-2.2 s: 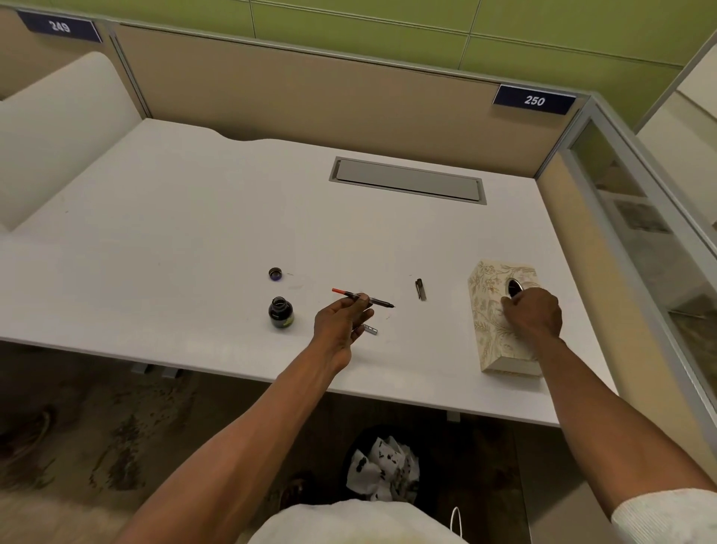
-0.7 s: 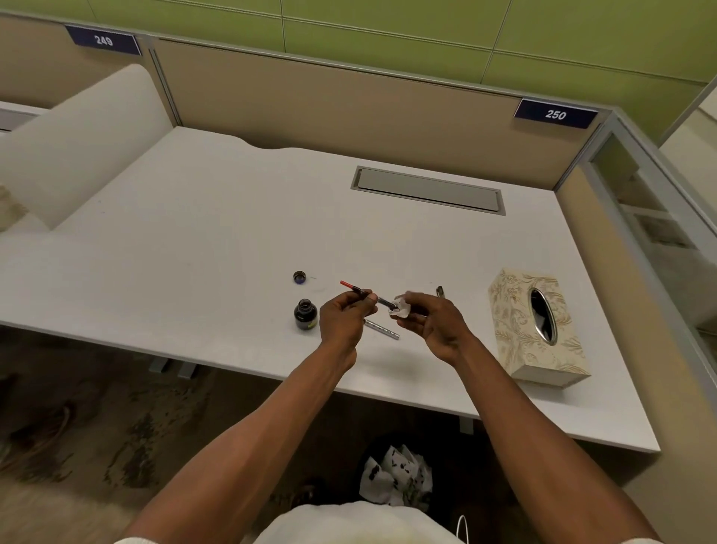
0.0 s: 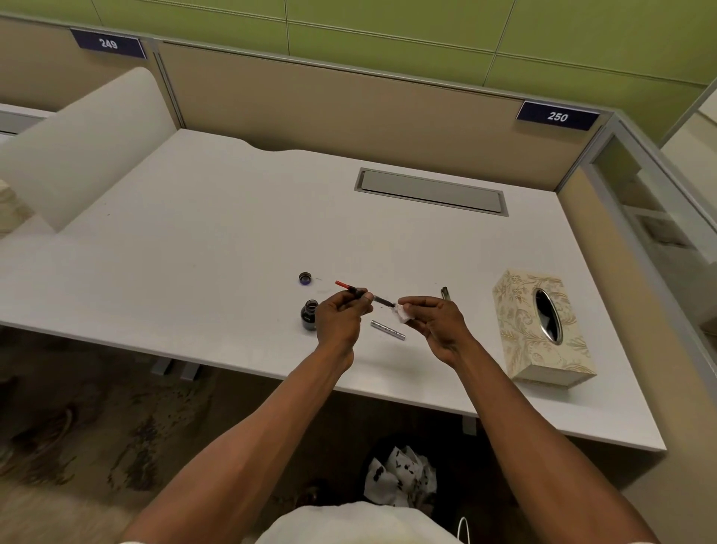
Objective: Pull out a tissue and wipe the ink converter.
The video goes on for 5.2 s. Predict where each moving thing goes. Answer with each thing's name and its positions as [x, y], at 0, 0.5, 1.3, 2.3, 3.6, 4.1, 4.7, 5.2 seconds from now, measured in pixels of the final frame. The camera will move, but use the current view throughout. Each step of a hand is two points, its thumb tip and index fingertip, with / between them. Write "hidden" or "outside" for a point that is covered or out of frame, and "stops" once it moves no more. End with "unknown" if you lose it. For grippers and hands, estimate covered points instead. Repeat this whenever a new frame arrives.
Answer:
pen nib section with red-tipped ink converter: [366, 295] [362, 299] [352, 299] [347, 298] [347, 298] [343, 293] [354, 290] [357, 291]
small crumpled white tissue: [401, 313] [386, 319] [381, 314] [385, 307] [372, 315] [379, 316] [371, 307] [365, 310]
left hand: [371, 297]/[367, 292] [365, 301]/[362, 295] [358, 303]/[355, 298] [353, 300]/[352, 298] [353, 298]/[349, 296] [349, 293]/[344, 293] [360, 288]/[357, 291] [363, 291]/[359, 291]
right hand: [403, 310]/[399, 304] [390, 318]/[386, 305] [377, 315]/[379, 309] [385, 311]/[382, 309] [372, 310]/[373, 301] [378, 314]/[382, 306] [378, 312]/[375, 308] [364, 308]/[377, 306]

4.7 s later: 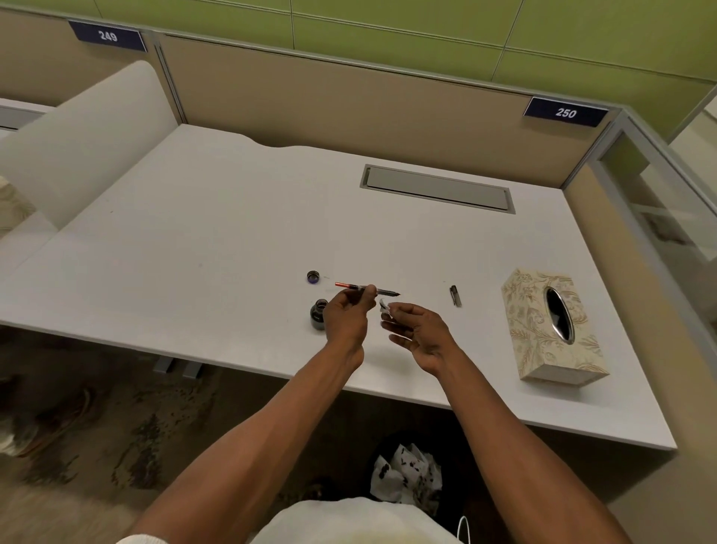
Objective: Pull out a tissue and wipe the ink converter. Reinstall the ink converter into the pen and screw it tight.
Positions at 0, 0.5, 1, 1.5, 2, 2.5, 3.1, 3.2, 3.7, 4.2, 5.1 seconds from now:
pen nib section with red-tipped ink converter: [367, 289] [371, 291] [365, 291] [359, 288] [364, 289] [380, 292] [389, 305] [390, 306] [391, 309] [386, 303] [390, 311]
silver pen barrel: [394, 328] [394, 328] [394, 328] [396, 328] [417, 301] [407, 256] [385, 252] [383, 253] [383, 266] [383, 273] [389, 285]
small crumpled white tissue: [384, 307] [378, 310] [371, 307] [367, 303] [371, 305] [380, 311] [383, 322] [384, 323] [382, 323] [376, 319] [377, 332]
left hand: [374, 288]/[371, 291] [377, 291]/[373, 291] [372, 292]/[367, 290] [365, 290]/[364, 289] [371, 290]/[367, 288] [385, 293]/[381, 288] [393, 306]/[393, 298] [394, 308]/[393, 298] [394, 308]/[389, 310] [379, 301]/[387, 298] [387, 311]/[378, 304]
right hand: [391, 312]/[387, 308] [377, 308]/[389, 306] [410, 316]/[411, 312] [393, 330]/[393, 326] [413, 303]/[419, 292] [402, 254]/[399, 259] [377, 239]/[373, 253] [375, 242]/[372, 252] [371, 259]/[378, 248] [382, 282]/[379, 254] [386, 286]/[383, 267]

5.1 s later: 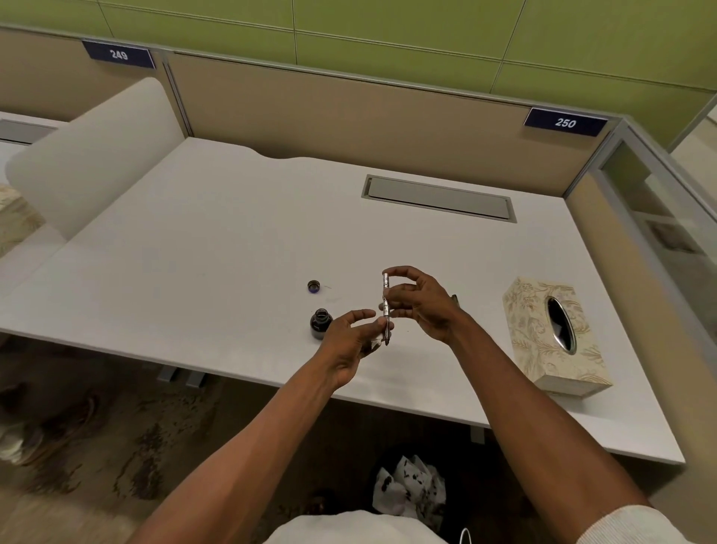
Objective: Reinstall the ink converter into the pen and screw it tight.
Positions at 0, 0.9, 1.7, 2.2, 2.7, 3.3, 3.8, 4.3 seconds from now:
left hand: [385, 321]/[377, 314] [385, 325]/[378, 317] [380, 326]/[370, 317] [379, 330]/[373, 318] stops
right hand: [384, 296]/[381, 277] [380, 297]/[379, 280] [374, 303]/[372, 282] [373, 309]/[374, 280] [374, 311]/[375, 283] [380, 302]/[370, 280] [379, 307]/[372, 282] [370, 311]/[374, 285]

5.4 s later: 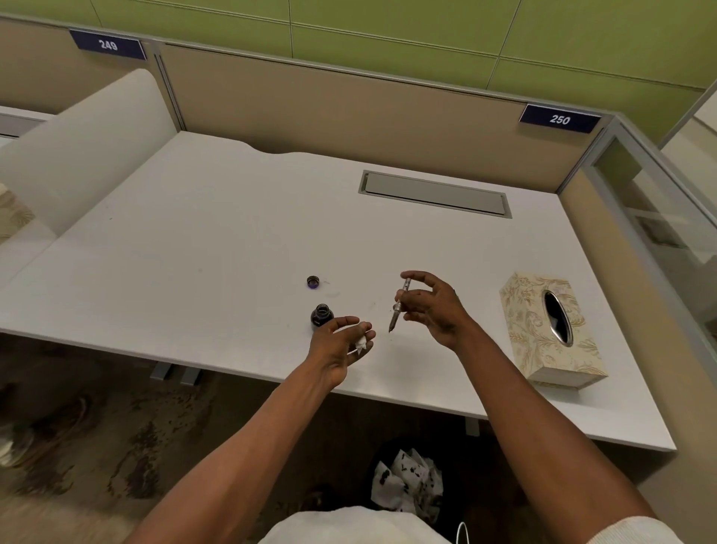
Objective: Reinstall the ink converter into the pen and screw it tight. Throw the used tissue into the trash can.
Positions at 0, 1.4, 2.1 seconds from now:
pen nib section with red-tipped ink converter: [397, 313] [417, 320] [421, 317]
silver pen barrel: [403, 294] [424, 331] [427, 330]
small crumpled white tissue: [361, 344] [373, 344] [381, 344]
left hand: [368, 328]/[360, 322] [377, 348]/[372, 338] [388, 347]/[386, 340]
right hand: [397, 298]/[399, 279] [423, 331]/[424, 332] [417, 331]/[419, 333]

